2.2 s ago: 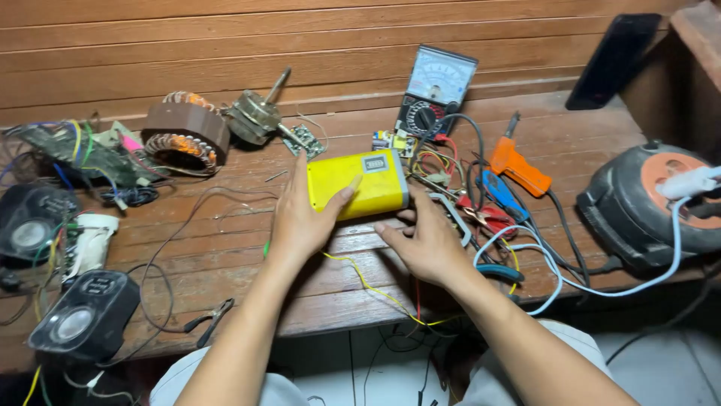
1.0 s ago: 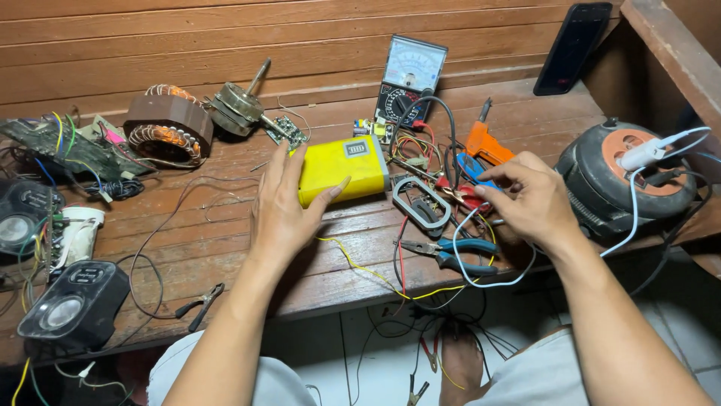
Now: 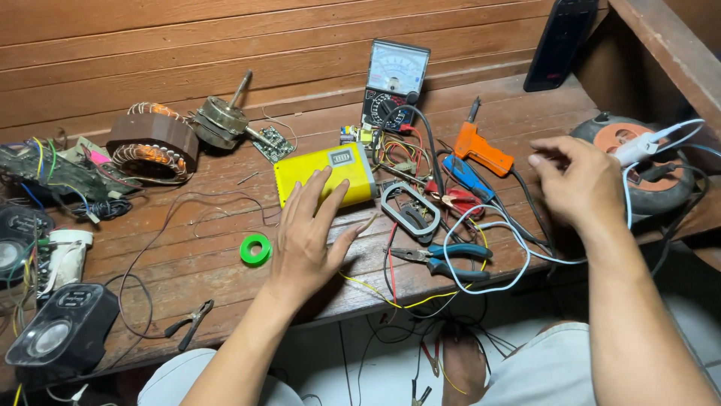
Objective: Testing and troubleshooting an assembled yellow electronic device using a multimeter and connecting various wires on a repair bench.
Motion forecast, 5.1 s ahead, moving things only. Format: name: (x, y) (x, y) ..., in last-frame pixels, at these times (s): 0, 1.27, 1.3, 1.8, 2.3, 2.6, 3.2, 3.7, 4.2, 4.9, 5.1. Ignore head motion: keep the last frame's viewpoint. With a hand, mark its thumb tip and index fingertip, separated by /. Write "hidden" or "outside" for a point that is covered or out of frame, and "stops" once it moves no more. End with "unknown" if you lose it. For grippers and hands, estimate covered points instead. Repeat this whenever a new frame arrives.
orange soldering gun: (477, 145) (477, 145) (477, 145) (477, 145) (479, 138) (519, 100) (527, 96) (532, 116) (486, 139) (469, 137) (476, 142)
black power cord: (430, 135) (430, 135) (430, 135) (430, 135) (430, 135) (430, 135) (429, 144) (329, 76) (329, 74) (314, 82) (323, 80)
left hand: (359, 226)/(345, 185) (346, 224)/(332, 180) (346, 224)/(333, 180) (348, 226)/(335, 182) (381, 236)/(378, 196) (422, 189)/(450, 168) (405, 127)/(405, 140) (301, 99)/(316, 115) (295, 123)/(315, 133) (287, 135)/(308, 144) (287, 137)/(308, 145)
right hand: (535, 158)/(534, 144) (583, 243)/(572, 233) (580, 244)/(570, 232) (544, 206)/(543, 194) (495, 160)/(498, 129) (532, 145)/(533, 107) (538, 140)/(538, 106) (544, 149)/(544, 114) (506, 156)/(508, 138) (475, 135)/(475, 112) (426, 177)/(428, 162)

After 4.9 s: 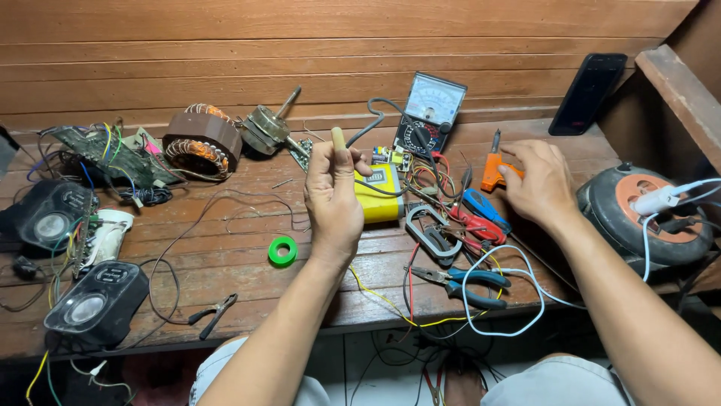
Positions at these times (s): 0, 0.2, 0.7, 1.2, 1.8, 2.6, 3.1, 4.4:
black power cord: (373, 104) (373, 103) (415, 66) (547, 183) (564, 196) (550, 210) stops
left hand: (342, 148)/(358, 158) (342, 149)/(358, 158) (332, 155)/(346, 164) (352, 177)/(362, 191) (417, 246)/(439, 221) (406, 236)/(405, 187) (404, 235)/(400, 190) (398, 237)/(400, 196)
right hand: (502, 169)/(504, 148) (452, 203)/(455, 189) (497, 112)/(499, 110) (685, 140)/outside (678, 156)/(675, 153) (669, 178)/(656, 181) (660, 179)/(654, 177) (662, 183)/(662, 180)

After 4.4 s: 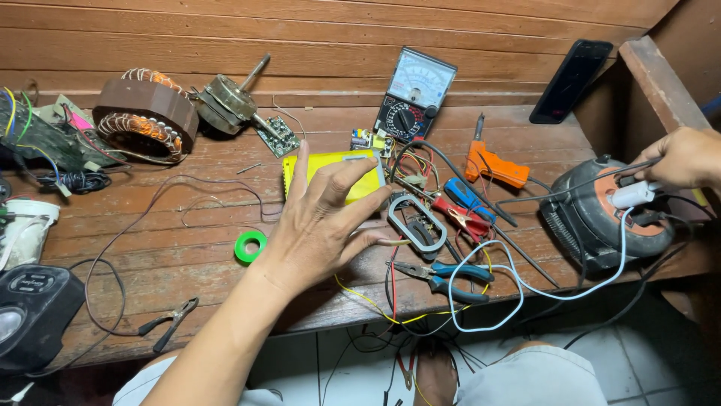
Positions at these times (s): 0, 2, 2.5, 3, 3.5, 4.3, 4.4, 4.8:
yellow battery charger: (332, 180) (331, 184) (332, 183) (342, 188) (345, 193) (340, 182) (339, 181) (334, 185)
black power cord: (527, 200) hidden hidden (354, 185) stops
left hand: (384, 235)/(389, 191) (338, 214)/(336, 177) (322, 218)/(309, 156) (336, 223)/(325, 162) (335, 232)/(329, 171) (340, 223)/(325, 154) (340, 221)/(324, 154) (289, 163)/(278, 132)

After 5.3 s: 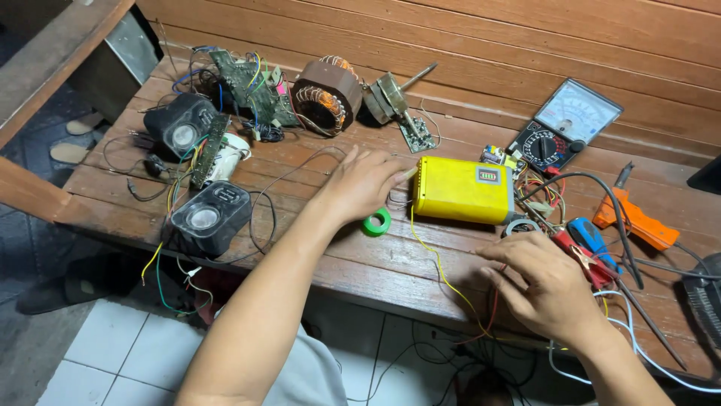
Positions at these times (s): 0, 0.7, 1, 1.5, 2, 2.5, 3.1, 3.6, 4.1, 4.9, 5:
black alligator clip: (304, 257) (304, 257) (304, 257) (310, 256) (301, 261) (336, 210) (473, 206) (487, 239) (466, 199) (423, 168) (420, 167)
red alligator clip with yellow wire: (590, 263) (590, 263) (590, 263) (590, 263) (590, 263) (590, 263) (590, 263) (590, 263) (584, 263) (574, 264) (569, 264)
blue-handled pliers: (565, 305) (565, 305) (565, 305) (565, 305) (565, 305) (565, 305) (565, 305) (565, 305) (565, 305) (559, 258) (555, 258)
left hand: (398, 177)/(412, 166) (303, 178)/(301, 154) (354, 245)/(326, 205) (309, 262)/(293, 260) (285, 274)/(292, 257) (321, 224)/(324, 196) (482, 223)/(462, 200) (497, 262)/(502, 227) (475, 196)/(453, 209) (430, 157)/(418, 177) (426, 153)/(413, 177)
right hand: (483, 272)/(481, 256) (464, 311)/(474, 313) (470, 298)/(497, 307) (529, 248)/(533, 270) (526, 256)/(526, 274) (556, 290)/(544, 248) (542, 281)/(531, 249) (518, 293)/(535, 287) (583, 291)/(577, 290) (626, 253)/(627, 253) (616, 256)/(614, 254)

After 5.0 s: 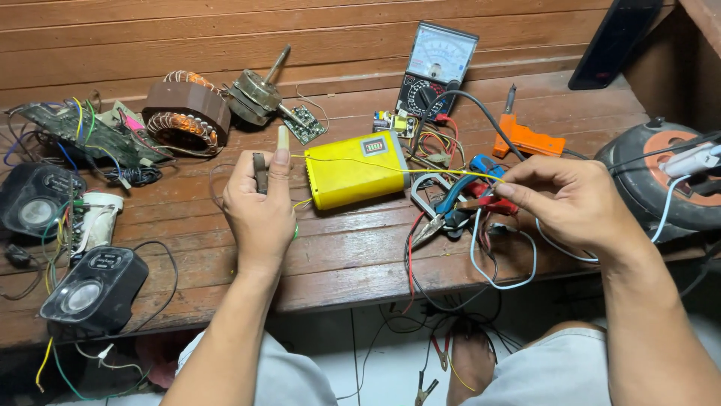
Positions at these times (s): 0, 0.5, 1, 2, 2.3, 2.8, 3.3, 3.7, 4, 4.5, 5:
black alligator clip: (260, 173) (297, 188) (322, 202) (391, 205) (384, 212) (388, 213) stops
red alligator clip with yellow wire: (483, 203) (478, 204) (478, 198) (454, 188) (446, 193) (453, 186) (445, 185) (436, 188) (445, 182) (446, 182) (437, 194)
left hand: (281, 151)/(280, 179) (320, 171)/(313, 190) (347, 189)/(336, 196) (416, 212)/(408, 190) (392, 237)/(387, 200) (399, 227)/(384, 186) (400, 235)/(385, 186) (398, 236)/(385, 187) (397, 237)/(386, 187) (394, 236)/(385, 187) (389, 238)/(384, 188)
right hand: (503, 188)/(502, 186) (495, 209)/(497, 210) (489, 211)/(488, 196) (471, 195)/(458, 186) (469, 191)/(461, 183) (472, 189)/(471, 184) (463, 187)/(464, 183) (459, 186)/(460, 185) (467, 180)/(464, 177) (466, 182)/(464, 179) (463, 191)/(461, 188)

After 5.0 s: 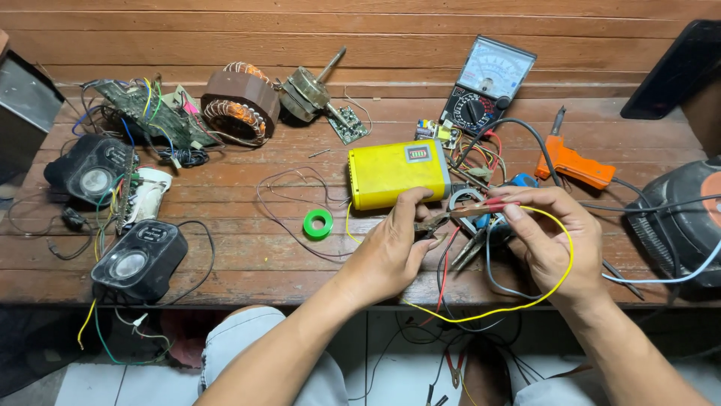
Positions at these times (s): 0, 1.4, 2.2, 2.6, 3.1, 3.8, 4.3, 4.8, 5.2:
black alligator clip: (429, 224) (428, 227) (429, 227) (413, 204) (379, 190) (363, 176) (372, 176) (365, 170) (378, 169)
red alligator clip with yellow wire: (480, 209) (479, 210) (499, 197) (489, 204) (439, 223) (420, 236) (444, 199) (455, 178) (468, 174)
left hand: (426, 247)/(428, 196) (421, 250)/(429, 200) (423, 247)/(431, 204) (413, 218)/(417, 194) (405, 193)/(391, 182) (393, 206)/(365, 142) (388, 219)/(372, 147) (393, 200)/(369, 159) (380, 184)/(377, 156)
right hand: (510, 209)/(508, 205) (502, 211)/(500, 205) (524, 200)/(521, 191) (490, 221)/(480, 207) (441, 236)/(434, 229) (429, 245)/(444, 242) (456, 215)/(452, 196) (460, 196)/(472, 165) (472, 185)/(476, 150)

